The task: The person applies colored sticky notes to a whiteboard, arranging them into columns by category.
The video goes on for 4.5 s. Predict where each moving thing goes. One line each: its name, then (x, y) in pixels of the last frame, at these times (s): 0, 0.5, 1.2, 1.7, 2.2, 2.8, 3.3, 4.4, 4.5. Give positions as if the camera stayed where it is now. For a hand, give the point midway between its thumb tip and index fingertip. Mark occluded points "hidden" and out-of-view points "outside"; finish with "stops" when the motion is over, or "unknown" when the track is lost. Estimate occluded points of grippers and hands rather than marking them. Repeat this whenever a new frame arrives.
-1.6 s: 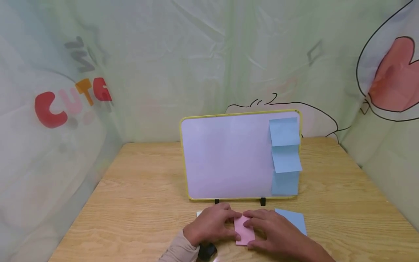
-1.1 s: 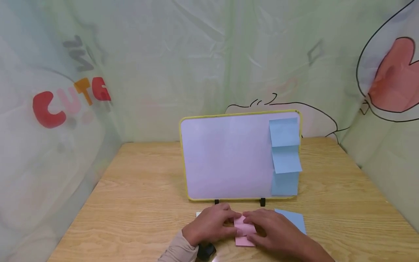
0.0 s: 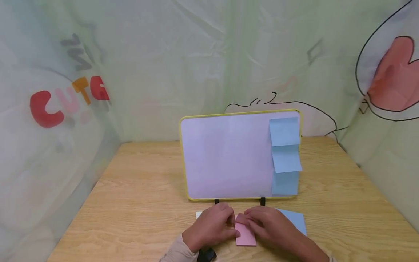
pink sticky note: (242, 219) (245, 218) (247, 214) (248, 211) (252, 207) (253, 193) (245, 172) (244, 133) (243, 131)
left hand: (245, 229) (251, 234) (252, 238) stops
right hand: (251, 221) (254, 217) (256, 211) (260, 210) (266, 204) (263, 194) (260, 173) (258, 137) (258, 136)

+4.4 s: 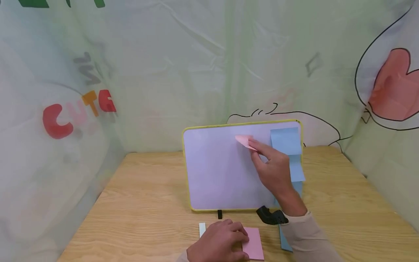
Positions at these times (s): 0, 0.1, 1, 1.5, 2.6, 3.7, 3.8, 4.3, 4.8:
left hand: (258, 249) (259, 249) (255, 222) (246, 167) (252, 151) (254, 158) stops
right hand: (260, 146) (259, 144) (260, 139) (259, 139) (260, 144) (257, 139) (258, 139) (251, 140) (264, 137)

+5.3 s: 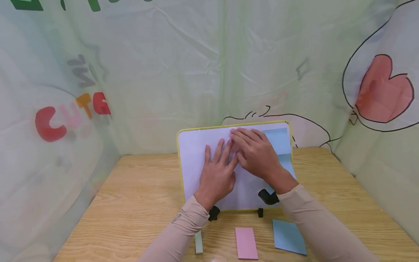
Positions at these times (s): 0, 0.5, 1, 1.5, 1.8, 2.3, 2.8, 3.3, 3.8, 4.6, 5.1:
left hand: (246, 160) (246, 161) (247, 160) (247, 161) (247, 161) (248, 162) (245, 163) (243, 177) (246, 200) (246, 225) (247, 230)
right hand: (245, 141) (254, 139) (247, 141) (254, 137) (244, 142) (257, 140) (259, 140) (258, 161) (255, 199) (255, 234) (252, 244)

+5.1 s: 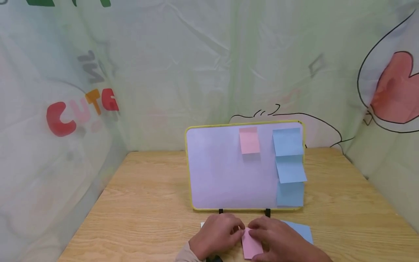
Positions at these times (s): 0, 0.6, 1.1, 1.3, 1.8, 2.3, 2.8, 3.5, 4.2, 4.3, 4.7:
pink sticky note: hidden hidden (252, 239) (252, 239) (251, 235) (252, 233) (254, 229) (255, 221) (258, 218) stops
pink sticky note pad: (252, 245) (254, 239) (252, 241) (252, 241) (252, 243) (253, 243) (255, 242) (255, 238) stops
left hand: (253, 230) (253, 233) (253, 238) (253, 239) (252, 239) (255, 243) (256, 241) stops
right hand: (259, 245) (263, 246) (263, 245) (263, 244) (265, 238) (269, 237) (262, 227) (269, 220) (273, 216) stops

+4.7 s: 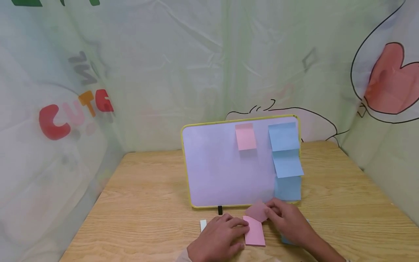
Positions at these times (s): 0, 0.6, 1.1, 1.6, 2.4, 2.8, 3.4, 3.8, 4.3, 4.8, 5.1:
pink sticky note: (258, 212) (261, 206) (263, 205) (256, 190) (255, 163) (252, 160) (249, 158) stops
left hand: (257, 235) (257, 237) (257, 237) (257, 236) (257, 236) (256, 227) (249, 178) (249, 164) (252, 159) (252, 161) (252, 164)
right hand: (273, 208) (276, 203) (277, 202) (273, 190) (269, 167) (267, 164) (266, 164) (265, 166) stops

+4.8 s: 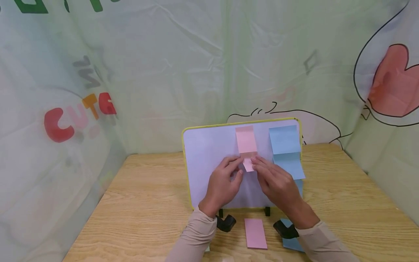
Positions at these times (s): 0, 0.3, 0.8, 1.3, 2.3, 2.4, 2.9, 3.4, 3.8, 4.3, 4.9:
left hand: (252, 164) (253, 167) (254, 171) (253, 176) (254, 183) (254, 183) (254, 184) stops
right hand: (264, 169) (263, 170) (262, 173) (261, 172) (264, 164) (262, 165) (257, 166) (265, 162) (252, 165) (260, 162) (253, 166)

